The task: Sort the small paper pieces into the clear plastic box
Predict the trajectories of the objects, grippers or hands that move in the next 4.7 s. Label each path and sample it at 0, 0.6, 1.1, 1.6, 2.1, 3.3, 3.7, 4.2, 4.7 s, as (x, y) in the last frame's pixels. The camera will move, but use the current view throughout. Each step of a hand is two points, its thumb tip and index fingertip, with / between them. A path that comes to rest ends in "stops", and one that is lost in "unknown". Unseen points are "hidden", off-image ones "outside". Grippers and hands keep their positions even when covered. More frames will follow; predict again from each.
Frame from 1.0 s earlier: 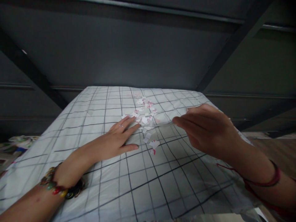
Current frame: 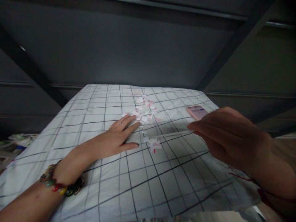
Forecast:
white slotted plastic divider: (183, 133) (186, 133) (187, 131) (188, 134) (189, 131) hidden (194, 128) (193, 116) (198, 126)
left hand: (137, 146)/(139, 123) (136, 147)/(138, 122) (137, 150)/(143, 131) stops
right hand: (199, 125)/(186, 131) (207, 127)/(194, 133) (208, 128)/(197, 134) (211, 127)/(199, 136) (213, 124)/(200, 133) unknown

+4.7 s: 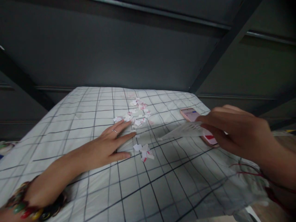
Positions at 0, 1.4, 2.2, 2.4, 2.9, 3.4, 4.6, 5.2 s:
white slotted plastic divider: (190, 130) (188, 133) (185, 141) (179, 128) (179, 123) stops
right hand: (202, 122)/(194, 124) (205, 127)/(193, 131) (202, 145)/(189, 147) (195, 132)/(185, 135) (196, 124)/(186, 126) (197, 123)/(187, 124) (192, 123)/(186, 128) (193, 122)/(186, 128)

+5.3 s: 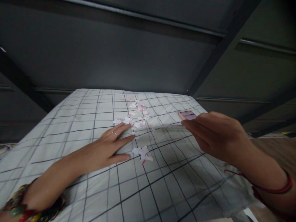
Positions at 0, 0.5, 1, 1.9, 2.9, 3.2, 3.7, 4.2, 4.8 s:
white slotted plastic divider: (178, 125) (180, 135) (171, 134) (169, 131) (157, 131) (153, 125) (158, 137) (173, 158) outside
left hand: (128, 156)/(135, 139) (128, 156)/(135, 138) (129, 158)/(133, 135) (129, 161)/(130, 130) (128, 161)/(126, 127) (127, 161)/(124, 127) (127, 162)/(125, 127) (125, 175)/(129, 130) (133, 201)/(150, 149)
right hand: (191, 125)/(184, 130) (198, 133)/(187, 139) (187, 137)/(174, 140) (184, 133)/(172, 137) (168, 132)/(157, 136) (164, 130)/(154, 133) (175, 135)/(162, 141) (185, 146)/(174, 156) (259, 219)/outside

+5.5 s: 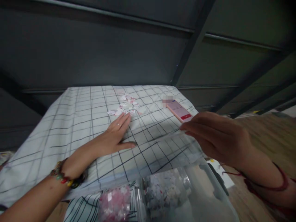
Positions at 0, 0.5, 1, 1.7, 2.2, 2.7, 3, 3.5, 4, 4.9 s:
white slotted plastic divider: (171, 134) (143, 103) (141, 104) (140, 108) (143, 104) (140, 109) (136, 110) (141, 109) (146, 108) (148, 113)
white paper scrap: hidden hidden (125, 123) (125, 129) (124, 132) (124, 132) (124, 130) (129, 132) stops
left hand: (133, 144)/(130, 117) (126, 131)/(112, 113) (126, 132)/(112, 115) (124, 131)/(111, 113) (121, 127)/(108, 113) (120, 127)/(107, 113) (117, 125)/(105, 112) (117, 125)/(104, 112) (123, 130)/(109, 112) unknown
right hand: (189, 128)/(180, 133) (145, 94)/(135, 96) (147, 98)/(136, 100) (144, 103)/(136, 106) (147, 99)/(139, 101) (145, 103)/(138, 108) (142, 106)/(134, 109) (143, 107)/(136, 110) (150, 103)/(144, 106) (151, 106)/(145, 110)

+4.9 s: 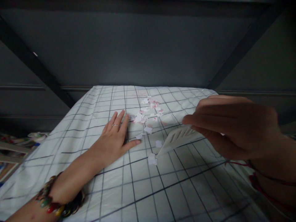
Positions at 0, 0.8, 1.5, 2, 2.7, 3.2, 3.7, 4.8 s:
white slotted plastic divider: (191, 134) (190, 123) (183, 129) (185, 124) (181, 123) (200, 127) (206, 128) (199, 130)
white paper scrap: (153, 160) (153, 160) (153, 160) (153, 160) (153, 160) (168, 154) (169, 157) (169, 157)
white paper scrap: (159, 144) (160, 141) (151, 146) (151, 145) (150, 139) (164, 148) (169, 145) (161, 148)
right hand: (196, 123)/(185, 129) (196, 113)/(186, 119) (194, 120)/(182, 127) (194, 113)/(182, 116) (189, 112)/(178, 113) (204, 116)/(199, 124) (209, 113)/(213, 125) (204, 111)/(204, 122)

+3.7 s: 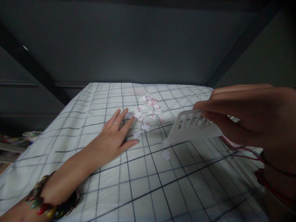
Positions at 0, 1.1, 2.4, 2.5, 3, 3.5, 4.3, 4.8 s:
white slotted plastic divider: (203, 126) (196, 128) (184, 133) (185, 131) (188, 126) (183, 127) (173, 130) (180, 139)
white paper scrap: (166, 143) (157, 146) (147, 148) (147, 147) (143, 140) (136, 145) stops
left hand: (137, 140)/(134, 118) (136, 139)/(135, 120) (145, 153)/(146, 147) (146, 151)/(145, 147) (141, 136)/(140, 143) (141, 138)/(143, 137) (135, 142)/(137, 139) (125, 129)/(127, 128)
right hand: (206, 110)/(211, 123) (201, 109)/(201, 120) (189, 121)/(178, 125) (192, 118)/(179, 120) (195, 114)/(183, 117) (190, 115)/(178, 118) (181, 117)/(170, 121) (171, 111)/(173, 118)

